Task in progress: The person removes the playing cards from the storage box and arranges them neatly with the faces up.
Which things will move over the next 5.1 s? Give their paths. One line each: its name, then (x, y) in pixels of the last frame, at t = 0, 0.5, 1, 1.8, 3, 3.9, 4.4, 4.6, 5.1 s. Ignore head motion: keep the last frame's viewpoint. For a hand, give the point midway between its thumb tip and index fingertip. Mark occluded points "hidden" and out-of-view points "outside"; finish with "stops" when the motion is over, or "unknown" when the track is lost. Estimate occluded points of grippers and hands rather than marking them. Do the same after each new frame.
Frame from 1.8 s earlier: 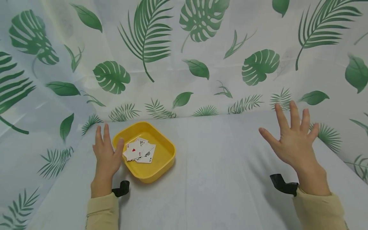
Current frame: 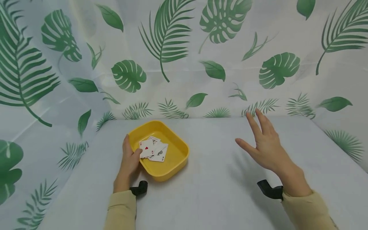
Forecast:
ace of hearts playing card: (147, 148) (147, 148) (147, 148) (147, 148) (144, 151) (152, 139) (165, 141) (175, 139) (196, 137)
right hand: (248, 127) (225, 124) (186, 121) (147, 134) (148, 151) (154, 145) (168, 147) (178, 145) (198, 142)

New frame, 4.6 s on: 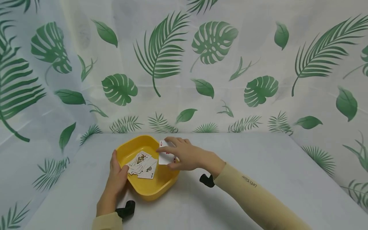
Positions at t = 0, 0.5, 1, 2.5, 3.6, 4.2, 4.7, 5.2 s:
ace of hearts playing card: (166, 153) (187, 150) (193, 155) stops
colored joker playing card: (141, 159) (141, 159) (141, 159) (141, 159) (141, 159) (141, 159) (141, 159) (133, 162)
right hand: (169, 158) (189, 156) (196, 160) (188, 147) (147, 143) (135, 149) (137, 158) (136, 165)

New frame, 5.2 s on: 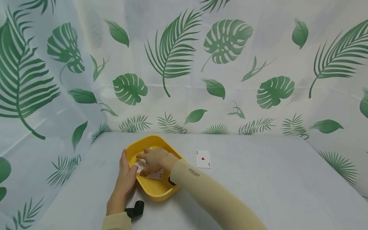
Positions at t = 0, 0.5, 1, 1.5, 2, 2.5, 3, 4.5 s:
right hand: (145, 165) (146, 165) (147, 163) (146, 162) (145, 162) (148, 162) (150, 162) (150, 159)

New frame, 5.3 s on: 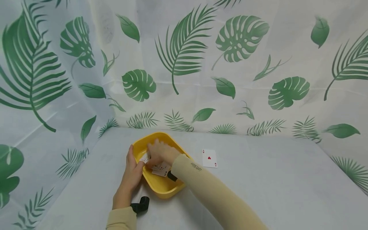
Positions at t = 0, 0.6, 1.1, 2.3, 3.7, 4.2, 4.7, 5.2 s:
colored joker playing card: (147, 157) (152, 149) (157, 148) (211, 149) (233, 160) stops
right hand: (154, 156) (155, 151) (160, 153) (212, 156) (237, 161) (235, 158) (214, 145) (185, 140)

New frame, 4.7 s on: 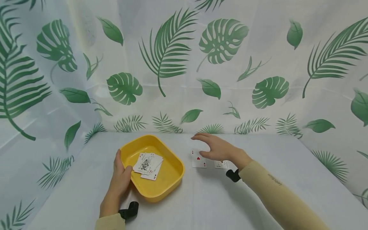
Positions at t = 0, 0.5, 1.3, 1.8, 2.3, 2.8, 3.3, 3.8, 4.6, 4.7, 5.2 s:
black-and-white joker playing card: (145, 164) (145, 164) (145, 164) (145, 164) (145, 164) (143, 164) (143, 163) (145, 162) (144, 155) (144, 153) (153, 149)
right hand: (202, 145) (173, 142) (154, 146) (145, 150) (145, 156) (146, 165) (147, 164) (149, 162) (146, 159) (146, 157) (155, 154)

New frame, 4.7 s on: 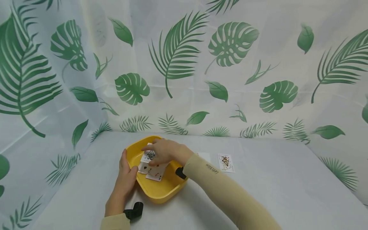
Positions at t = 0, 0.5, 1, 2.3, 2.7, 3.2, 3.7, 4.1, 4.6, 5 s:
black-and-white joker playing card: (150, 154) (159, 150) (183, 150) (240, 161) (246, 164) (246, 164) (247, 165) (248, 169) stops
right hand: (152, 158) (161, 155) (184, 154) (240, 163) (247, 163) (249, 164) (249, 164) (246, 161) (231, 154) (216, 148)

